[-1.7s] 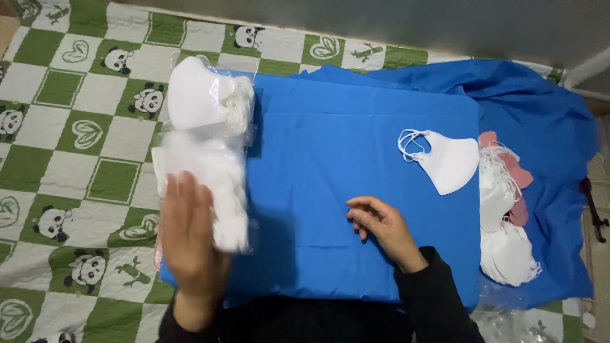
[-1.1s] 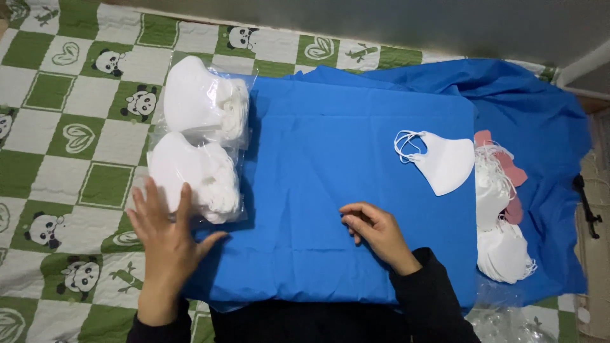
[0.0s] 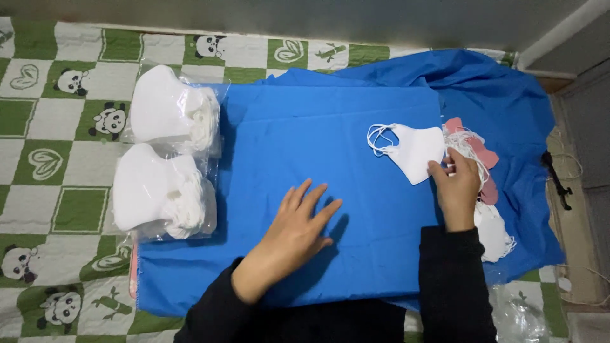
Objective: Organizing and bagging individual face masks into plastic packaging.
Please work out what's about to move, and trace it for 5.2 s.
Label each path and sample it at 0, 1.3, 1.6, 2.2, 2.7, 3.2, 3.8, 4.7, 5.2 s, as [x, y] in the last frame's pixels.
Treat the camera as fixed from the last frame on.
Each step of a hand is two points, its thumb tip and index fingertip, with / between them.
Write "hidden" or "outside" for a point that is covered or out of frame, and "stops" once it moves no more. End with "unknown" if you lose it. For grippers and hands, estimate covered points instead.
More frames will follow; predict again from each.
white face mask: [418, 151] [318, 171] [323, 169] [328, 169] [327, 169] [334, 150] hidden hidden hidden
white face mask: hidden [418, 148] [418, 148] [418, 148] [415, 149] [364, 171] [325, 166] [329, 169] [331, 169]
left hand: [326, 242]/[340, 201] [289, 168]/[288, 157] [294, 158]/[294, 153] [298, 156]/[290, 147] [295, 157]/[291, 147] [337, 195]/[323, 138] [288, 168]/[288, 156] [298, 165]/[304, 155] [298, 165]/[301, 154]
right hand: [430, 163]/[449, 151] [332, 171]/[341, 137] [336, 169]/[337, 154] [426, 154]/[453, 148] [422, 158]/[443, 144] [393, 162]/[394, 153] [345, 168]/[347, 142] [352, 174]/[354, 153] [492, 229]/[513, 225]

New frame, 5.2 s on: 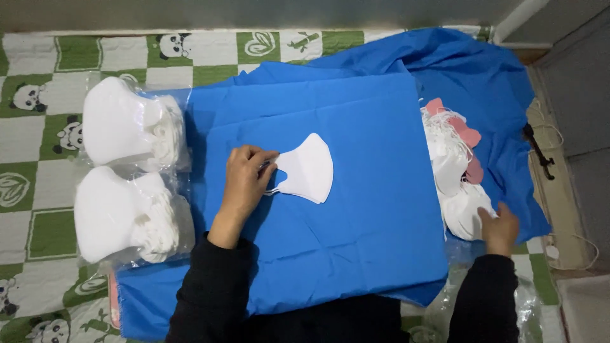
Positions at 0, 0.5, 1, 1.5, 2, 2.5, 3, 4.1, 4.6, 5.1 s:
thick stack of white masks: [469, 212] [469, 208] [470, 206] [496, 207] [553, 191] [445, 149] [388, 121] stops
white face mask: hidden hidden hidden hidden hidden hidden hidden [403, 120] [405, 120] [388, 142]
left hand: [275, 167]/[276, 154] [274, 164]/[277, 153] [275, 164]/[277, 154] [276, 163]/[277, 151] [278, 163]/[279, 150] [278, 163]/[279, 150] [276, 163]/[279, 151] [276, 164]/[278, 152] [276, 165]/[279, 154] [289, 170]/[267, 128]
right hand: [479, 210]/[499, 204] [452, 237]/[478, 215] [458, 232]/[477, 208] [507, 215]/[520, 212] [585, 206]/[603, 161] [485, 135]/[467, 107] [411, 111]/[443, 89] [414, 129]/[434, 114] [414, 130]/[428, 125] [403, 157]/[414, 144]

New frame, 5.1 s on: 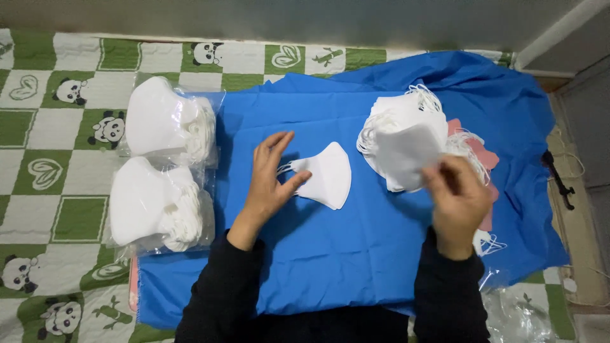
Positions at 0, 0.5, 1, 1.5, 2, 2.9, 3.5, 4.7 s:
white face mask: [408, 154] [332, 170] [323, 176] [321, 176] [319, 177] [320, 176] hidden hidden
white face mask: hidden hidden hidden hidden hidden [429, 133] [339, 168] [319, 176]
left hand: [312, 175]/[293, 134] [294, 175]/[289, 158] [281, 175]/[282, 164] [281, 173]/[281, 167] [276, 175]/[275, 169] [288, 178]/[276, 157] [311, 185]/[308, 155] [277, 173]/[281, 165]
right hand: [422, 170]/[434, 158] [359, 170]/[367, 144] [344, 177]/[348, 153] [341, 175]/[343, 157] [350, 172]/[348, 160] [432, 147]/[452, 130] [362, 179]/[371, 145] [335, 185]/[340, 164]

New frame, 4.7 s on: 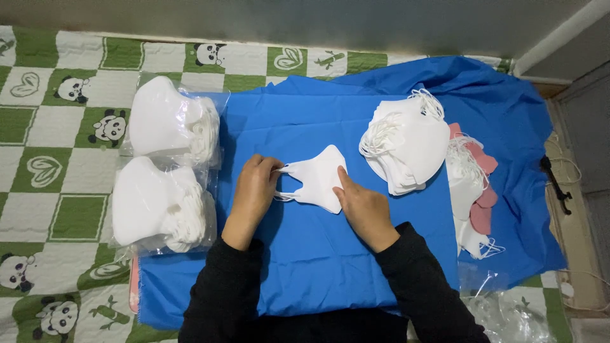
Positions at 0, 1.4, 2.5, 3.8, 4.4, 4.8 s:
white face mask: hidden [426, 145] [322, 180] stops
left hand: [278, 175]/[281, 167] [288, 181]/[281, 160] [283, 178]/[286, 167] [282, 183]/[283, 159] [286, 181]/[283, 161] [288, 182]/[283, 161]
right hand: [335, 188]/[340, 167] [433, 156]/[446, 145] [345, 185]/[346, 158] [428, 157]/[443, 138] [416, 158]/[459, 139] [416, 160]/[455, 141]

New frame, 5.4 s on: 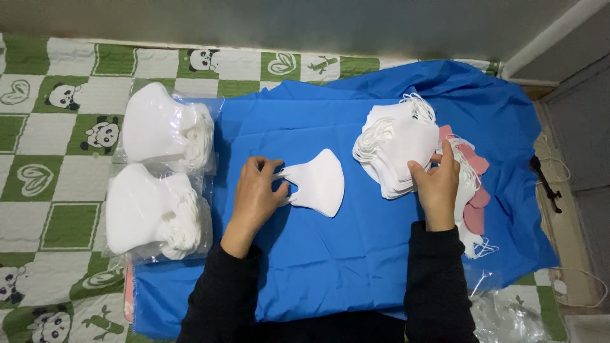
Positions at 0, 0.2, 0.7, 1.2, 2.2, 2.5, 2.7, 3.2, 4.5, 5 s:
white face mask: [413, 146] [420, 143] [391, 166] [321, 179] stops
left hand: [284, 186]/[279, 164] [285, 186]/[280, 164] [308, 182]/[285, 142] [283, 177]/[282, 164] [277, 182]/[278, 172] [273, 180]/[273, 176] [278, 184]/[277, 174] [275, 182]/[272, 172] [289, 183]/[281, 164] [290, 181]/[280, 166]
right hand: [410, 164]/[445, 142] [413, 157]/[454, 127] [408, 176]/[440, 146] [340, 187]/[342, 159] [332, 192]/[336, 168] [333, 191]/[337, 169] [333, 192]/[337, 169] [332, 191]/[336, 168] [434, 156]/[462, 142] [416, 160]/[450, 139]

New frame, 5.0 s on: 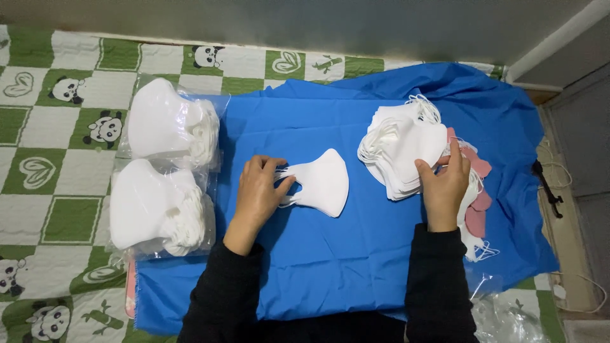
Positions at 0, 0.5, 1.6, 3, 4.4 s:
white face mask: [420, 146] [418, 148] [419, 147] [320, 183] [322, 183]
right hand: [419, 161]/[455, 140] [423, 160]/[448, 139] [434, 158]/[444, 145] [345, 187]/[340, 166] [418, 161]/[445, 150]

